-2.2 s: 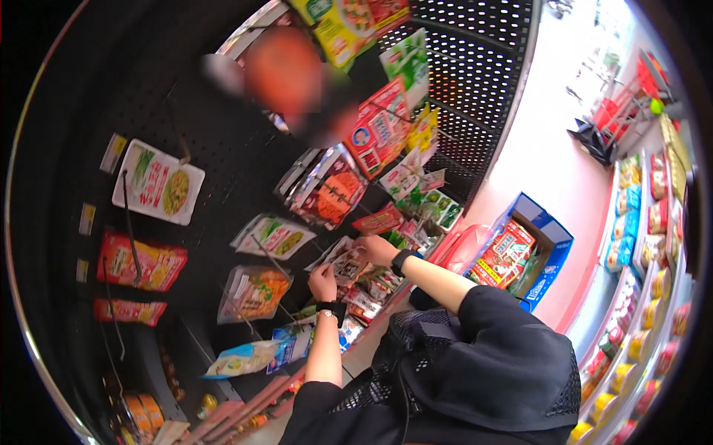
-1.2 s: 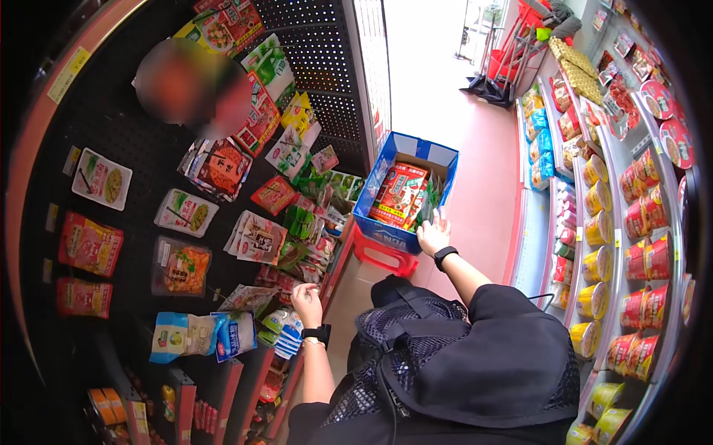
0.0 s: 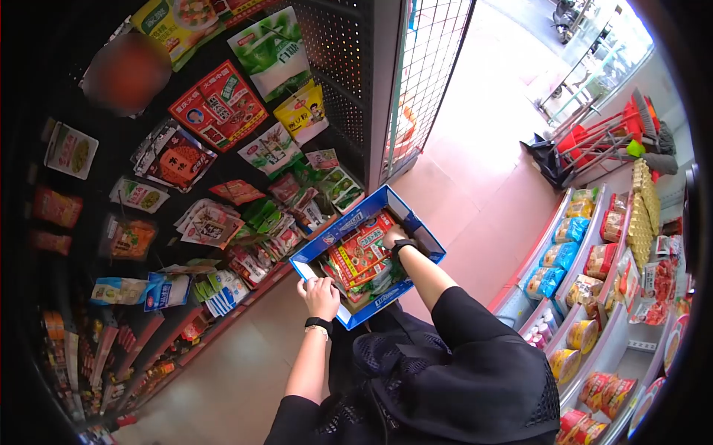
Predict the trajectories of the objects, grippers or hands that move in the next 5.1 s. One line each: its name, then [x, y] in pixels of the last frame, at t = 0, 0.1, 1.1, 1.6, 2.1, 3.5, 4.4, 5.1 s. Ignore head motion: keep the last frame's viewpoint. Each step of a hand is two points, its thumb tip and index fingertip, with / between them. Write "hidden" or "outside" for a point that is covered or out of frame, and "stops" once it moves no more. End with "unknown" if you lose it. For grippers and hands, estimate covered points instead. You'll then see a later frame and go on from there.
bright red hot pot seasoning packets: [362, 251] [363, 251] [362, 252] [353, 256] [336, 295] [298, 314] [313, 310] [317, 306]
left hand: [332, 284]/[332, 281] [332, 282]/[333, 279] [333, 285]/[333, 284] [332, 287]/[331, 286] [328, 291]/[326, 285] [283, 318]/[279, 315] [298, 316]/[294, 313] [302, 319]/[300, 318]
right hand: [385, 234]/[397, 224] [382, 248]/[383, 239] [386, 243]/[388, 241] [363, 259]/[368, 254] [346, 302]/[345, 296] [302, 320]/[308, 312] [313, 318]/[318, 310] [323, 311]/[318, 306]

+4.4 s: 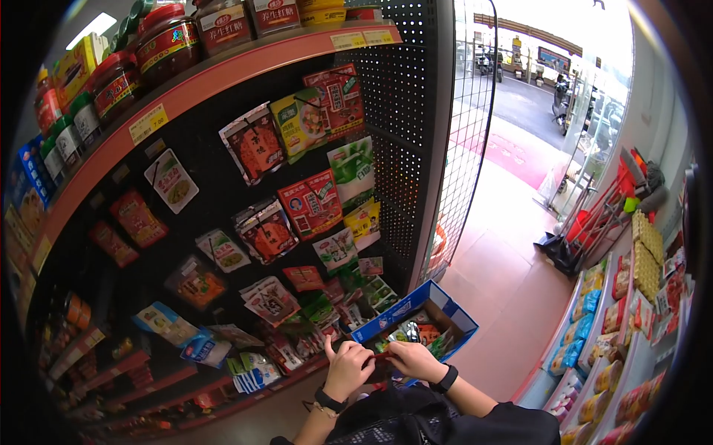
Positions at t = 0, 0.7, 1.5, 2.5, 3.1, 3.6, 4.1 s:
bright red hot pot seasoning packets: [381, 358] [381, 358] [367, 366] [288, 391] [318, 327] [327, 280] [333, 257]
left hand: [373, 357]/[370, 354] [377, 358]/[375, 358] [357, 377]/[354, 375] [263, 390]/[260, 388] [296, 316]/[294, 315] [310, 260]/[309, 258] [306, 232]/[299, 230]
right hand: [387, 357]/[391, 351] [393, 353]/[390, 350] [374, 368]/[370, 364] [275, 385]/[274, 380] [315, 315]/[318, 294] [320, 264]/[321, 246] [328, 231]/[331, 227]

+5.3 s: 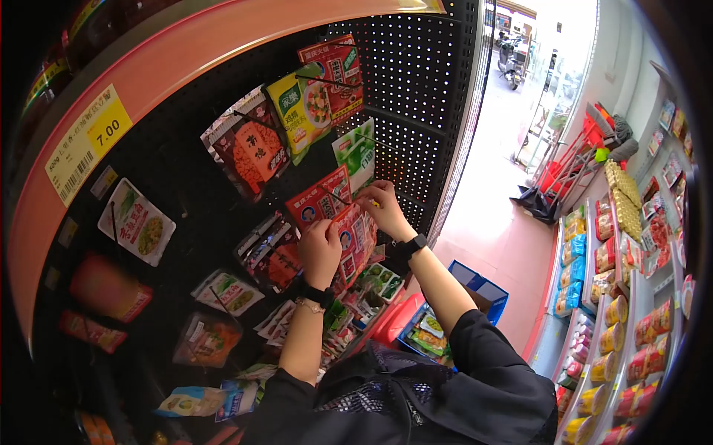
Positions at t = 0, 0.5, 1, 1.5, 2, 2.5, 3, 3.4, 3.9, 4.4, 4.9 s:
bright red hot pot seasoning packets: [353, 241] [349, 238] [333, 224] [339, 220] stops
left hand: [334, 220]/[333, 225] [330, 219]/[328, 224] [313, 213]/[310, 216] [324, 222]/[312, 209] [411, 308]/[413, 292] [397, 340]/[396, 336] [353, 403]/[354, 406] outside outside [446, 360]/[443, 349] [441, 361]/[438, 354]
right hand: [359, 199]/[359, 193] [354, 198]/[353, 193] [335, 190]/[332, 181] [427, 262]/[424, 260] [477, 339]/[492, 332] [463, 343]/[463, 342] [460, 345]/[458, 349] [463, 340]/[461, 342] [460, 341]/[460, 344] [464, 346]/[465, 331] [445, 306]/[445, 300]

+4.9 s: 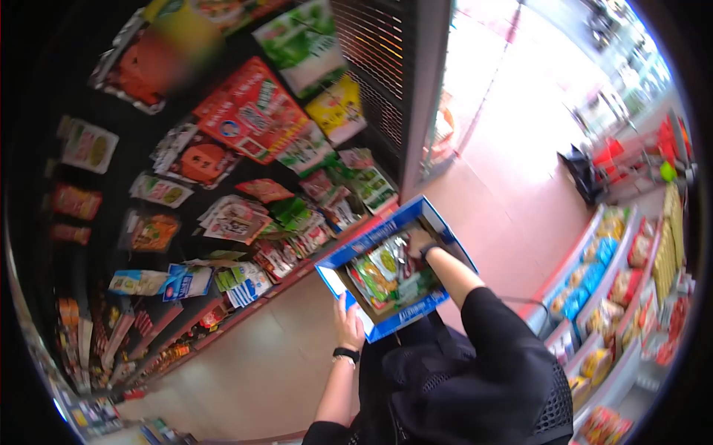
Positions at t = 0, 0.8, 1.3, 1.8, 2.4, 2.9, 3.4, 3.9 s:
bunch of maroon and orange seasoning packets: [403, 254] [409, 264] [392, 275] [317, 341] [237, 386] [230, 395] [229, 394] [226, 379]
left hand: [357, 314]/[358, 303] [356, 315]/[356, 307] [360, 317]/[353, 303] [324, 403]/[303, 360] [223, 404]/[226, 400] [211, 404]/[215, 402] [223, 389]/[224, 389] [216, 372]/[217, 370]
right hand: [406, 247]/[411, 239] [414, 270]/[403, 258] [415, 265]/[408, 244] [363, 331]/[332, 314] [283, 372]/[265, 362] [270, 381]/[253, 375] [260, 382]/[251, 373] [231, 361]/[227, 356]

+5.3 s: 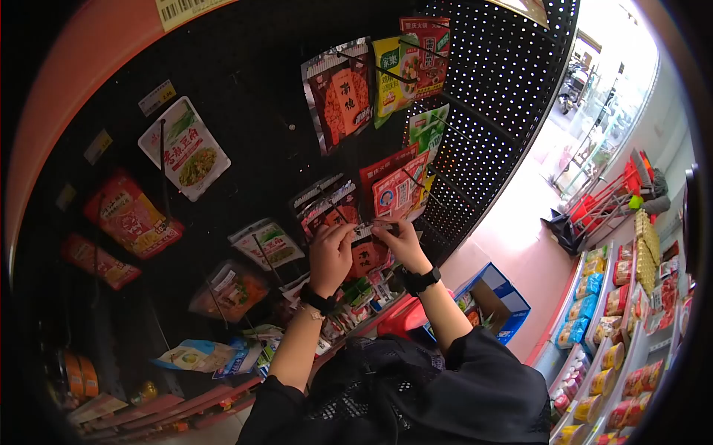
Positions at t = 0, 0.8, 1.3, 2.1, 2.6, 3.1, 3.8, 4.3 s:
bunch of maroon and orange seasoning packets: [364, 253] [340, 223] [337, 233] stops
left hand: [351, 230]/[353, 224] [339, 243]/[329, 214] [332, 298]/[327, 282] [346, 398]/[348, 393] [398, 392]/[402, 390] [463, 349]/[463, 348] [467, 341]/[463, 340] [465, 341]/[461, 339]
right hand: [375, 227]/[373, 219] [346, 204]/[350, 199] [351, 207]/[360, 195] [439, 340]/[435, 333] [464, 365]/[469, 354] [499, 332]/[497, 327] [470, 326]/[463, 306] [469, 321]/[468, 318]

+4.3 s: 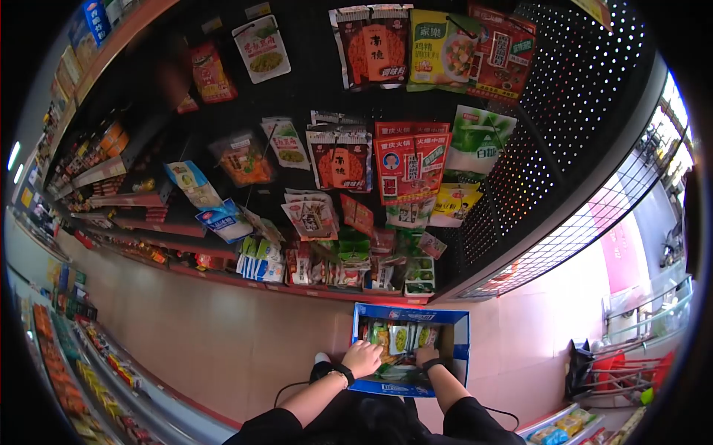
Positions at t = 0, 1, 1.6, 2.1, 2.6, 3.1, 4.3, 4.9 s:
maroon and orange seasoning packet: [408, 359] [478, 329] [409, 343] [394, 407] [361, 362] [268, 351] [206, 320] [260, 252]
white and green seasoning packet: hidden hidden hidden [407, 383] hidden hidden [237, 337] [301, 263]
left hand: [378, 355]/[377, 351] [418, 366]/[425, 343] [370, 335]/[377, 333] [368, 387]/[379, 377] [322, 340]/[324, 340] [243, 321]/[245, 313] [197, 298]/[199, 292] [250, 230]/[254, 225]
right hand: [413, 355]/[415, 352] [494, 351]/[503, 332] [424, 369]/[444, 342] [432, 379]/[445, 368] [390, 377]/[387, 351] [300, 365]/[303, 348] [219, 320]/[224, 307] [298, 261]/[299, 253]

